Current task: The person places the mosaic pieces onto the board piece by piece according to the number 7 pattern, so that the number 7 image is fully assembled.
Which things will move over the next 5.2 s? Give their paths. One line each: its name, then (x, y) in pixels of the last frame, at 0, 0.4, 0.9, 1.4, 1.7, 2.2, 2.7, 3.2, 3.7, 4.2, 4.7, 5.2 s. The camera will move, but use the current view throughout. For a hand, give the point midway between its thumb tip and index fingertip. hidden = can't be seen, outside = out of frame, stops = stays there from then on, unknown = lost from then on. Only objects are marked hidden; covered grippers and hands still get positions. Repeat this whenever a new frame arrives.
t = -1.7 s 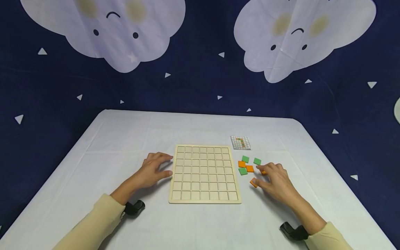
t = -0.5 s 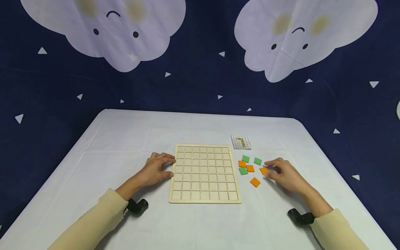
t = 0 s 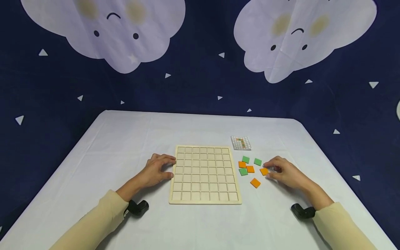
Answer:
orange square mosaic tile: (264, 172) (265, 172) (264, 171) (234, 159) (212, 155) (199, 151) (196, 154) stops
right hand: (266, 172) (266, 172) (265, 172) (235, 160) (214, 156) (200, 152) (197, 154) (197, 156) (198, 155) (232, 150) (256, 159) (260, 162)

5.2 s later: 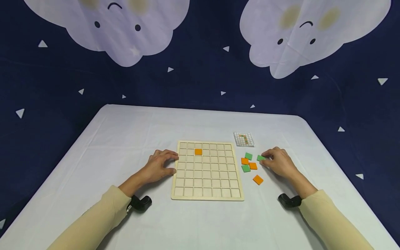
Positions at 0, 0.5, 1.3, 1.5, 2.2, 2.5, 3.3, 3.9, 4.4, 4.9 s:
green square mosaic tile: (261, 158) (261, 158) (227, 148) (218, 147) (207, 146) (206, 149) stops
right hand: (263, 159) (264, 159) (229, 149) (219, 148) (208, 148) (207, 149) (207, 152) (208, 151) (223, 146) (247, 159)

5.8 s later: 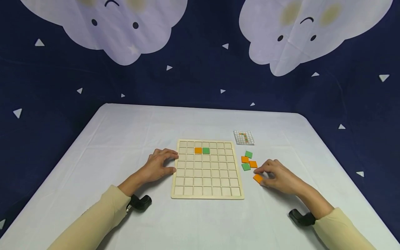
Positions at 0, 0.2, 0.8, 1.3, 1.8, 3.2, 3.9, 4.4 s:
orange square mosaic tile: (258, 178) (259, 179) (260, 179) (248, 167) (226, 152) (214, 151) stops
right hand: (258, 179) (259, 180) (261, 181) (250, 169) (228, 153) (215, 152) (215, 152) (226, 152)

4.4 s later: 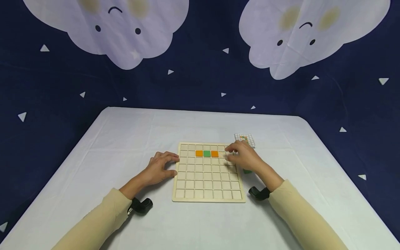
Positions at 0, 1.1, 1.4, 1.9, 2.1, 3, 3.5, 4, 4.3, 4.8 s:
green square mosaic tile: (250, 157) (250, 157) (250, 157) (252, 157) (252, 157) (234, 157) (219, 156) (216, 158) stops
right hand: (227, 154) (251, 165) (254, 158) (254, 158) (255, 158) (237, 158) (222, 156) (218, 158) stops

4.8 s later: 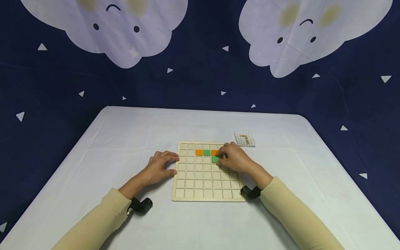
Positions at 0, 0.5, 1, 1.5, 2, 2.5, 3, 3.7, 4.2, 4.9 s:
orange square mosaic tile: (254, 166) (254, 166) (254, 166) (254, 166) (254, 166) (254, 166) (251, 162) (230, 159) (219, 159) (216, 165)
right hand: (217, 160) (228, 153) (250, 160) (258, 166) (257, 167) (257, 167) (254, 162) (232, 160) (221, 161) (218, 166)

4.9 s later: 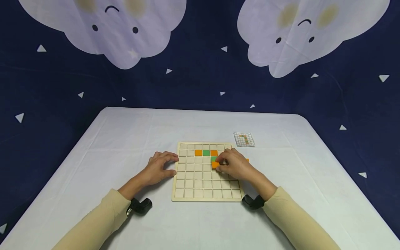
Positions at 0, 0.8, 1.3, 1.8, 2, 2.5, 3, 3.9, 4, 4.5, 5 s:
green square mosaic tile: (246, 169) (246, 169) (246, 169) (246, 169) (246, 169) (246, 169) (246, 169) (247, 170) (247, 170) (246, 168) (231, 169)

